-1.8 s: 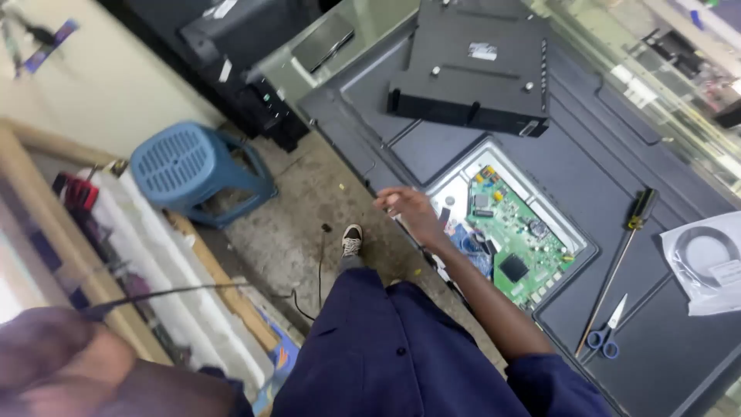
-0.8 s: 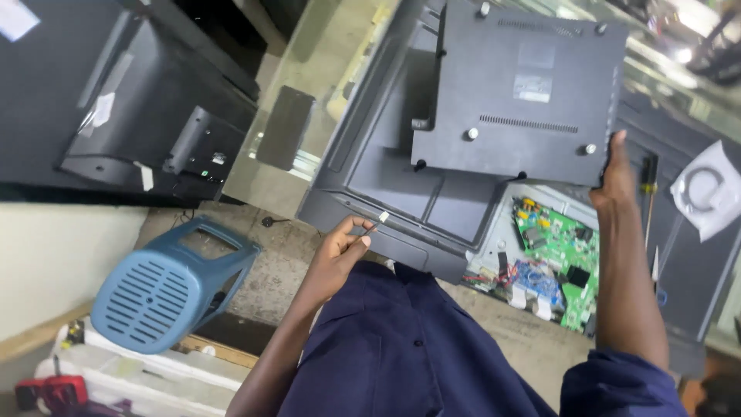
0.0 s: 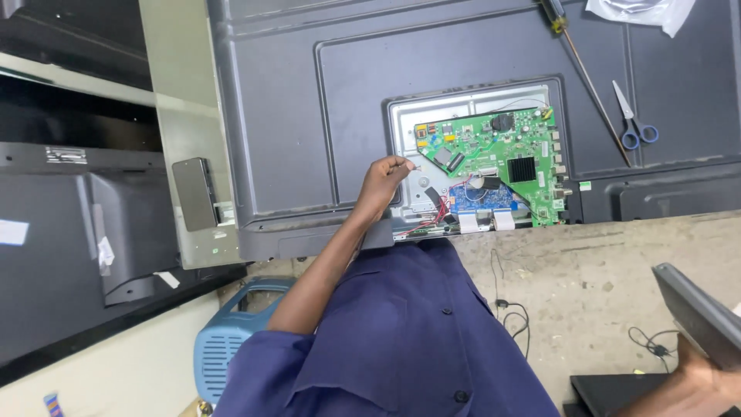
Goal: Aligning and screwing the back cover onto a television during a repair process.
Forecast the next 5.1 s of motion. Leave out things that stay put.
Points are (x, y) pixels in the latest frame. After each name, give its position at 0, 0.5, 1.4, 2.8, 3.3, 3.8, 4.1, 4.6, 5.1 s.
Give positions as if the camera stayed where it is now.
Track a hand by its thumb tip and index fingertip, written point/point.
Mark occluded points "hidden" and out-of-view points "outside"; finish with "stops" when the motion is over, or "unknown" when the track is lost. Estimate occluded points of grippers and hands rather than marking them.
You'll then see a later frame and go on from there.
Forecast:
dark grey TV back cover: (629, 213) (692, 269) (682, 247) (683, 233) (684, 235) (687, 237) (687, 238) (685, 233) (679, 227)
black power cord with white connector: (403, 169) (416, 173) (414, 162) stops
left hand: (411, 164)/(415, 166) (423, 161)/(425, 174) (417, 155)/(419, 158) stops

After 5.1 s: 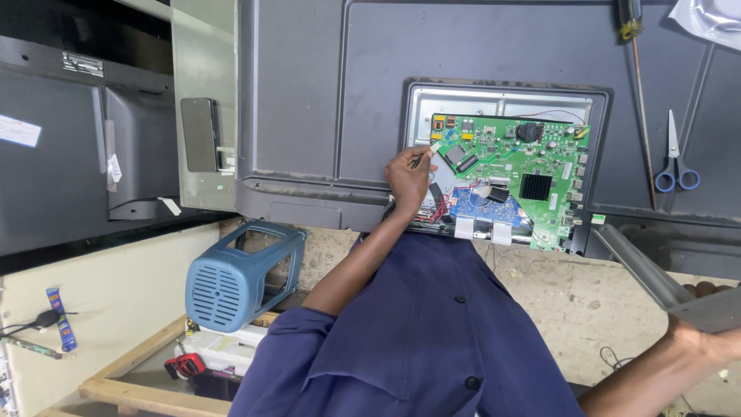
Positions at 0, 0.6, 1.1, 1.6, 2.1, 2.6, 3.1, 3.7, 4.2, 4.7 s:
dark grey TV back cover: (676, 290) (664, 278) (661, 286) (650, 277) (686, 280) (597, 184) (528, 131) (516, 138) (508, 133) (480, 147)
black power cord with white connector: (423, 156) (417, 160) (385, 199) (392, 201) (382, 189) (376, 174) (362, 164) (364, 162) (359, 155) (367, 162)
left hand: (429, 152)/(431, 148) (425, 153)/(427, 151) (346, 215)/(346, 223) (368, 223)/(367, 217) (367, 194)/(367, 194) (372, 180)/(378, 184) (353, 167)/(368, 177) (354, 163)/(363, 176) (356, 156)/(355, 169) (372, 165)/(379, 167)
right hand: outside/(737, 308) outside/(734, 252) (717, 295)/(709, 280) (736, 272)/(719, 230) (699, 285)/(654, 263) (654, 243)/(654, 207) (593, 156)/(590, 157) (568, 164)/(561, 169) (556, 163)/(561, 160) (594, 204)/(589, 208)

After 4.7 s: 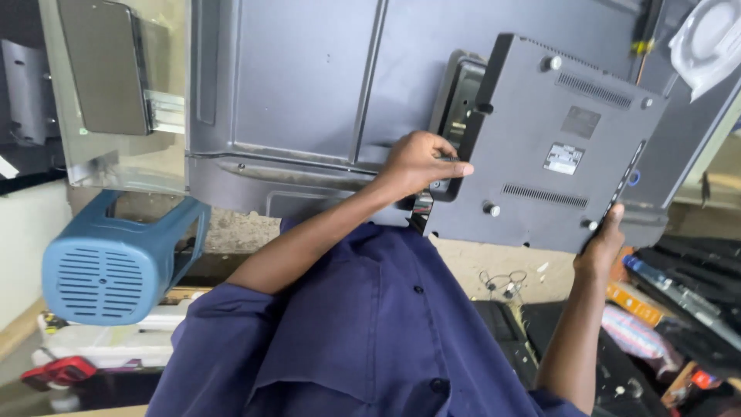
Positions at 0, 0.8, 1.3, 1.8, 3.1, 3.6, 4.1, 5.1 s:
dark grey TV back cover: (550, 148) (541, 168) (537, 171) (541, 168) (534, 163) (533, 161) (539, 155) (534, 153)
black power cord with white connector: (452, 160) (443, 180) (436, 184) hidden hidden hidden hidden (415, 217)
left hand: (473, 169)/(456, 163) (461, 184)/(452, 181) (455, 178)/(447, 173) (453, 170)/(449, 168) (454, 169)/(449, 167) (454, 169)/(450, 168) (440, 164)/(434, 158) (425, 168)/(419, 162)
right hand: (619, 207)/(598, 203) (600, 212)/(576, 232) (600, 218)/(590, 216) (597, 219)/(594, 215) (585, 208)/(576, 216) (591, 209)/(581, 211) (586, 229)/(619, 199) (603, 239)/(624, 221)

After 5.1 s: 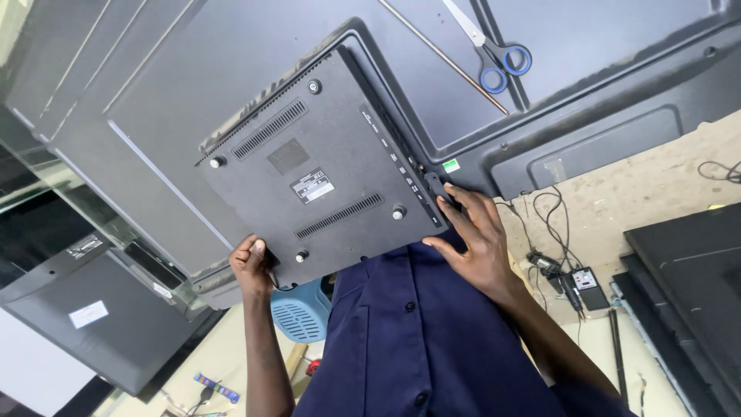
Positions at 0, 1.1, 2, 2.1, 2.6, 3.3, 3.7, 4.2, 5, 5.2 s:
dark grey TV back cover: (318, 174) (324, 171) (323, 172) (320, 173) (285, 205) (241, 210) stops
black power cord with white connector: (276, 283) (279, 282) (269, 263) (268, 261) (262, 251) (243, 252) (235, 254) (257, 256) stops
left hand: (260, 242)/(263, 236) (267, 242)/(268, 243) (262, 236)/(249, 231) (263, 237)/(259, 232) (252, 252)/(252, 248) (236, 262)/(239, 265) (228, 266)/(232, 257) (270, 290)/(248, 267) stops
right hand: (423, 235)/(438, 197) (438, 224)/(449, 194) (422, 241)/(436, 202) (419, 243)/(434, 203) (272, 287)/(245, 252) (269, 282)/(244, 237) (271, 295)/(238, 231) stops

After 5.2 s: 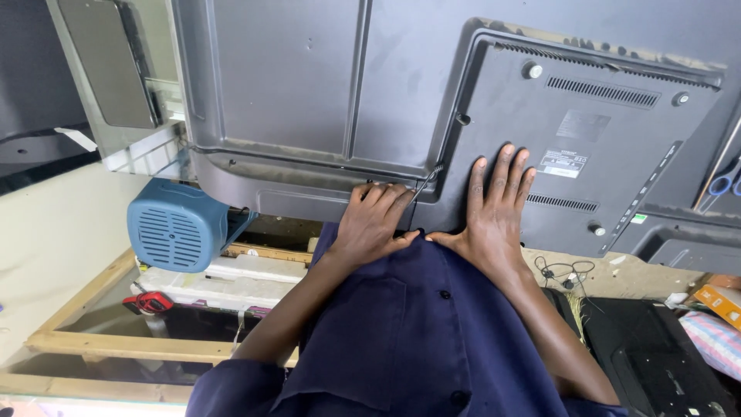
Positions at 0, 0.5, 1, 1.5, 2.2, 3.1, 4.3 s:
dark grey TV back cover: (567, 151) (566, 149) (569, 149) (562, 158) (552, 155) (556, 149) (565, 160)
black power cord with white connector: (424, 184) (425, 182) (424, 186) (416, 191) (405, 199) stops
left hand: (413, 232)/(414, 191) (419, 231)/(415, 191) (419, 231)/(417, 192) (472, 136)/(457, 93) (537, 62)/(522, 9) (560, 79)/(538, 17) (596, 111)/(588, 53)
right hand: (429, 242)/(480, 157) (424, 234)/(479, 156) (423, 233)/(483, 155) (428, 232)/(483, 152) (453, 214)/(484, 153) (650, 147)/(726, 99) outside

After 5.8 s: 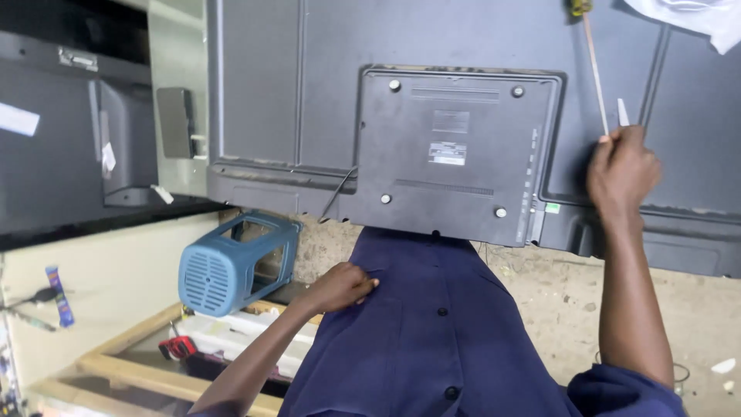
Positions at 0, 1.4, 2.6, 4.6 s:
long screwdriver with black and yellow handle: (592, 58) (601, 219) (666, 254) (735, 99)
left hand: (379, 281)/(354, 303) (334, 278)/(333, 265) (346, 321)/(350, 312) unknown
right hand: (608, 140)/(616, 139) (545, 255)/(534, 263) (570, 290)/(571, 282) (519, 283)/(514, 270)

